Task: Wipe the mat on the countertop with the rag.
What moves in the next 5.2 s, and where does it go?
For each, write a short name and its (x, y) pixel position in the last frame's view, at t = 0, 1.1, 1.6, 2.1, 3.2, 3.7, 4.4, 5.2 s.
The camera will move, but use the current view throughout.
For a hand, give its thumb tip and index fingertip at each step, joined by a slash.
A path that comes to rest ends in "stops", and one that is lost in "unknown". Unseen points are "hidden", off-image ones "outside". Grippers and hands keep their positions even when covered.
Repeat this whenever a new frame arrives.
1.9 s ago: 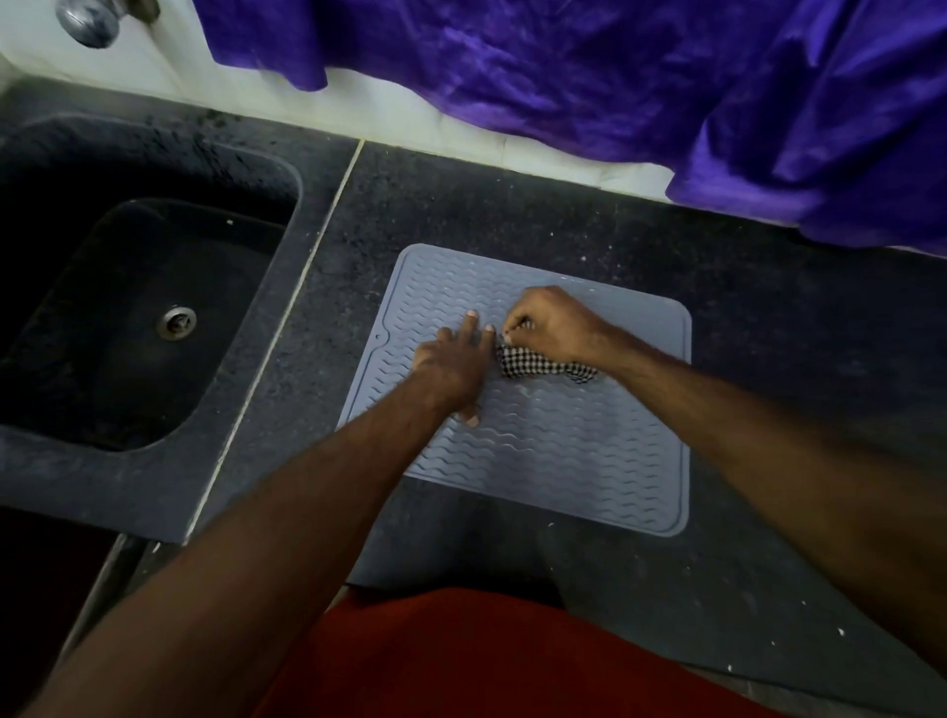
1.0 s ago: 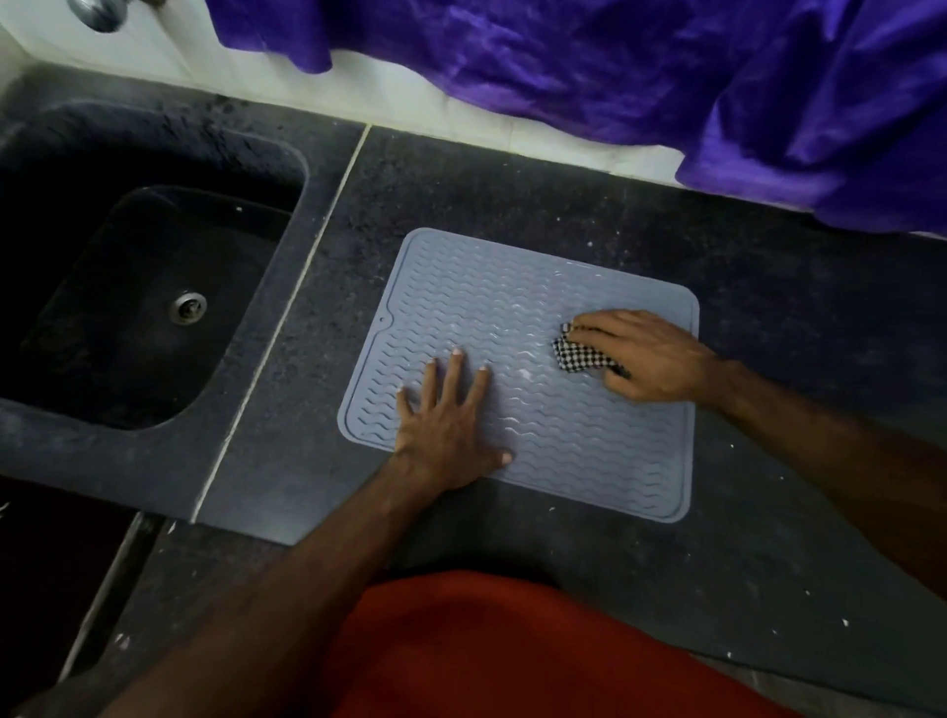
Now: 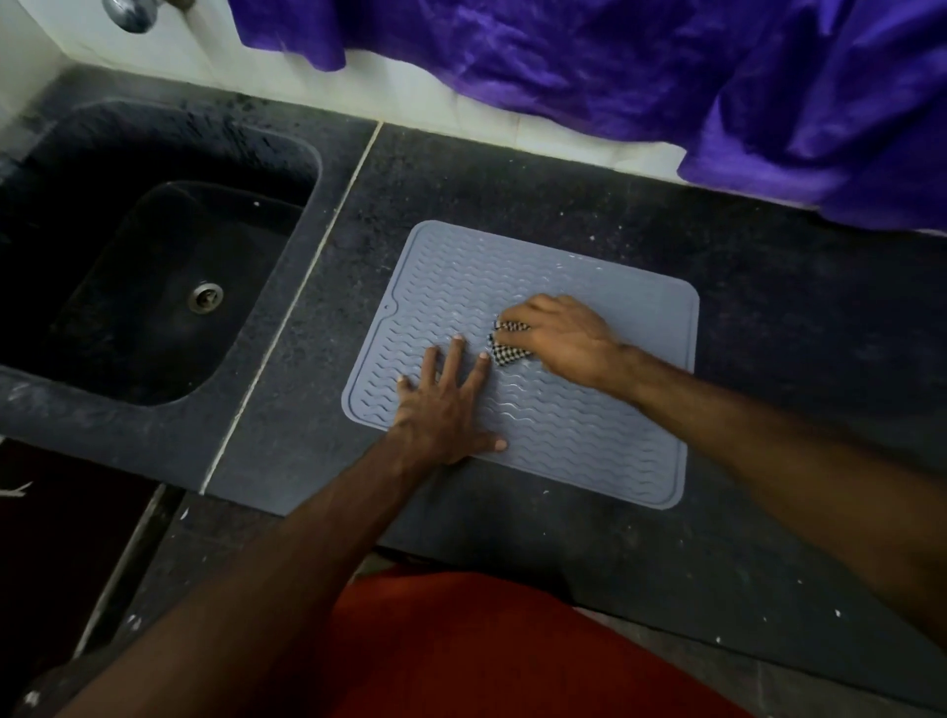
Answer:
black and white checkered rag: (511, 342) (550, 336) (551, 347) (559, 340) (570, 335) (574, 336) (536, 315) (619, 349)
right hand: (542, 349)/(498, 331) (548, 360)/(537, 347) (575, 367)/(538, 345) (578, 373)/(537, 353) (586, 367)/(551, 347) (604, 363)/(564, 344) (544, 343)/(522, 333) (664, 386)/(607, 360)

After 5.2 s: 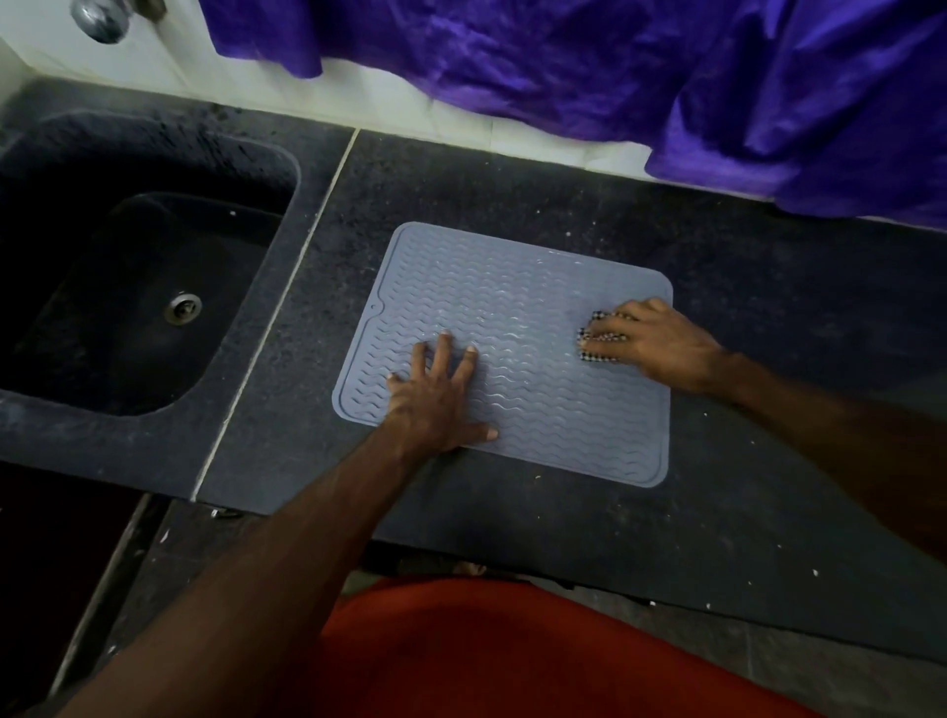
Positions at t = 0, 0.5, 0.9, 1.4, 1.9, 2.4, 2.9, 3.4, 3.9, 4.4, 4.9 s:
black and white checkered rag: (601, 338) (645, 352) (593, 347) (574, 334) (575, 323) (650, 335) (412, 316) (391, 292) (433, 300) (471, 298) (476, 313)
left hand: (496, 434)/(471, 343) (496, 434)/(471, 343) (496, 435)/(472, 345) (496, 434)/(473, 344) (496, 435)/(473, 344) (494, 428)/(472, 341) (416, 421)/(399, 339) (411, 420)/(421, 345) (408, 413)/(422, 347) (407, 422)/(424, 348) (408, 424)/(423, 348)
right hand: (645, 370)/(590, 348) (685, 392)/(636, 366) (621, 377)/(583, 354) (603, 351)/(564, 328) (597, 340)/(564, 320) (667, 351)/(634, 332) (429, 317)/(395, 305) (418, 294)/(375, 278) (456, 308)/(415, 291) (502, 309)/(458, 292) (519, 332)/(470, 311)

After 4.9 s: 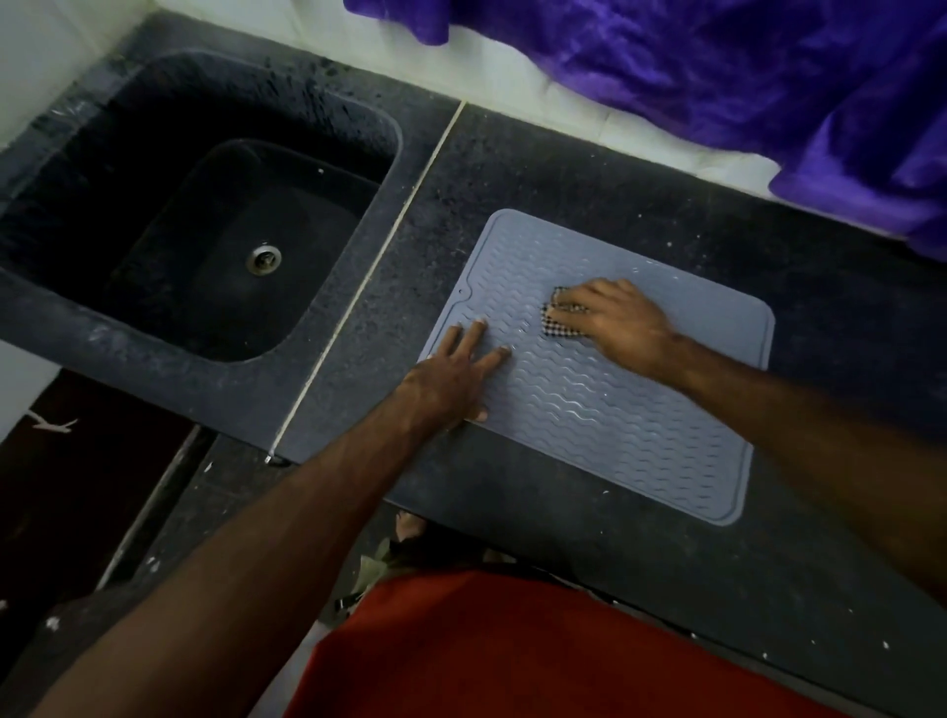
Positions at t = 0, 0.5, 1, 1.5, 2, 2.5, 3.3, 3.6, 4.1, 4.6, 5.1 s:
black and white checkered rag: (564, 314) (480, 314) (484, 313) (544, 318) (604, 345) (646, 366) (638, 365) (610, 344) (673, 378) (728, 406) (754, 430)
left hand: (480, 415)/(506, 341) (489, 419)/(448, 301) (493, 420)/(452, 303) (489, 413)/(464, 309) (484, 413)/(472, 324) (484, 413)/(471, 323) (547, 450)/(557, 340) stops
right hand: (604, 340)/(558, 311) (502, 323)/(465, 300) (517, 324)/(477, 303) (570, 330)/(534, 315) (633, 356)/(593, 339) (681, 397)/(635, 371) (661, 383)/(623, 361) (628, 361)/(596, 339) (691, 390)/(658, 370) (752, 426)/(715, 400) (795, 463)/(748, 434)

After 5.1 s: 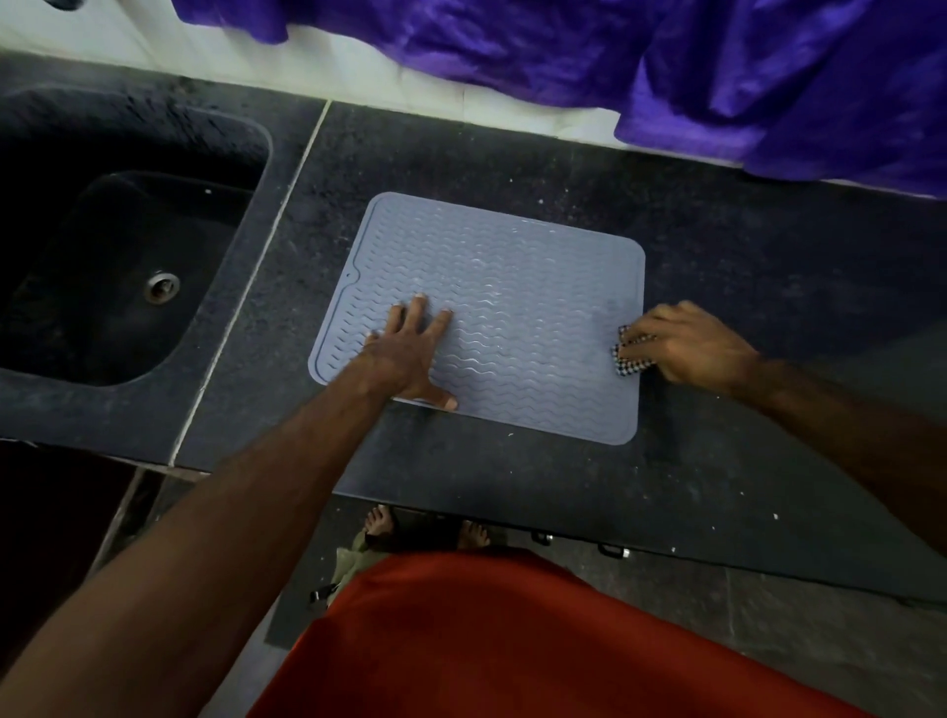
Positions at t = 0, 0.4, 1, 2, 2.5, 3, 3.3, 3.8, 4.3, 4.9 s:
black and white checkered rag: (633, 351) (570, 343) (537, 338) (479, 338) (457, 329) (541, 341) (507, 326) (492, 339) (439, 338) (432, 338)
left hand: (451, 407)/(445, 304) (452, 407)/(445, 305) (452, 408)/(439, 303) (453, 410)/(424, 300) (453, 407)/(424, 299) (438, 390)/(425, 295) (347, 370)/(366, 287) (351, 372)/(361, 281) (350, 371)/(354, 276) (332, 375)/(351, 273)
right hand: (672, 373)/(628, 355) (604, 366)/(565, 347) (568, 359)/(529, 344) (508, 353)/(470, 338) (475, 334)/(444, 326) (574, 357)/(535, 343) (517, 327)/(493, 322) (518, 354)/(481, 341) (467, 349)/(427, 333) (458, 351)/(421, 339)

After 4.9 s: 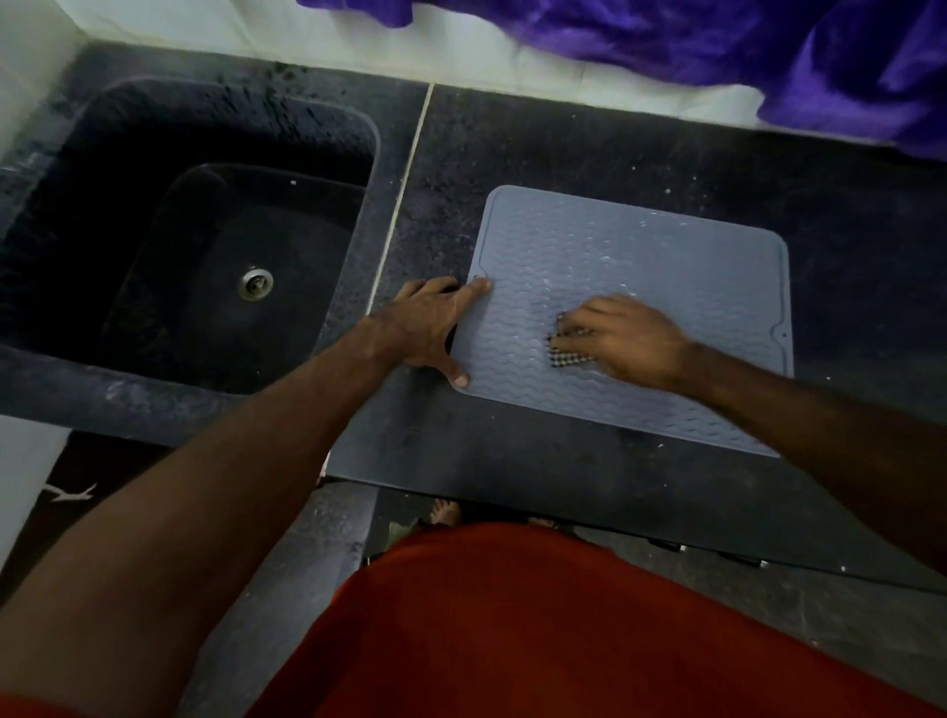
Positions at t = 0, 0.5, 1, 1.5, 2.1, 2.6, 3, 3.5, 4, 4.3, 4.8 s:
black and white checkered rag: (571, 343) (510, 339) (491, 342) (487, 358) (518, 380) (485, 368) (507, 371) (556, 381) (596, 399) (598, 398) (587, 374)
left hand: (470, 383)/(482, 275) (471, 385)/(481, 268) (470, 386)/(480, 271) (469, 387)/(482, 274) (470, 382)/(480, 273) (464, 393)/(483, 274) (465, 393)/(482, 274) (465, 391)/(483, 274) (464, 393)/(490, 274) (539, 404)/(552, 283) (544, 411)/(550, 301)
right hand: (599, 357)/(560, 345) (542, 351)/(498, 337) (519, 354)/(479, 338) (505, 368)/(474, 354) (536, 394)/(506, 379) (504, 375)/(475, 359) (526, 381)/(498, 363) (570, 386)/(543, 376) (628, 418)/(586, 399) (617, 412)/(582, 398) (605, 381)/(572, 372)

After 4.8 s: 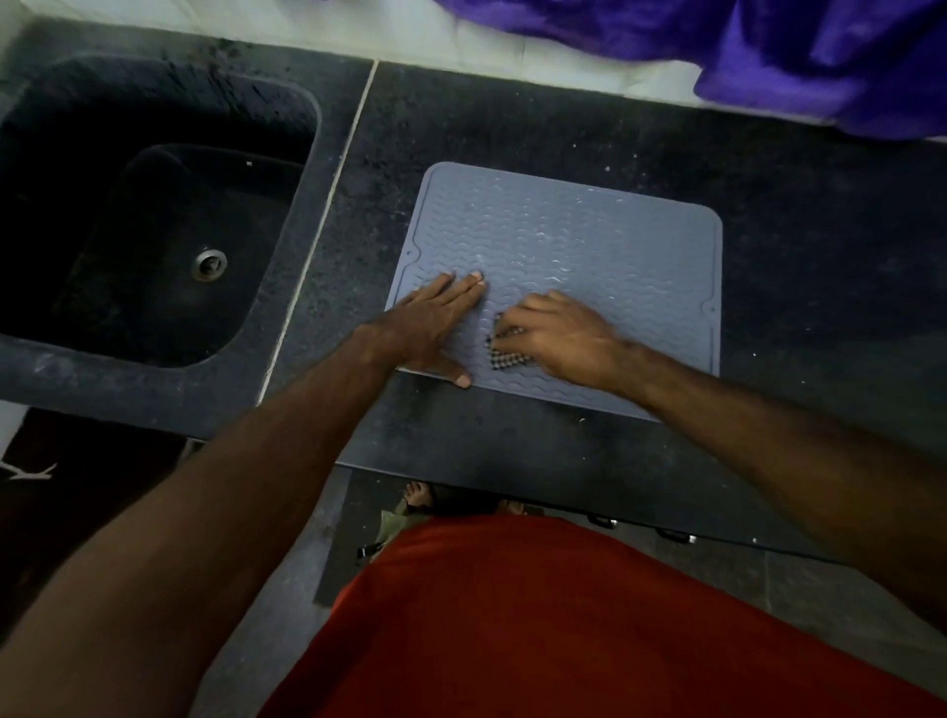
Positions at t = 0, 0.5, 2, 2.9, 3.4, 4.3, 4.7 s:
black and white checkered rag: (511, 348) (513, 350) (552, 362) (526, 353) (546, 366) (679, 402) (673, 402)
left hand: (470, 385)/(479, 276) (468, 385)/(479, 277) (468, 384)/(480, 276) (468, 384)/(488, 279) (465, 386)/(489, 280) (464, 385)/(486, 280) (546, 372)/(555, 276)
right hand: (529, 355)/(497, 347) (533, 358)/(506, 349) (575, 370)/(541, 358) (542, 359)/(512, 346) (570, 376)/(535, 363) (705, 420)/(664, 402) (699, 416)/(659, 403)

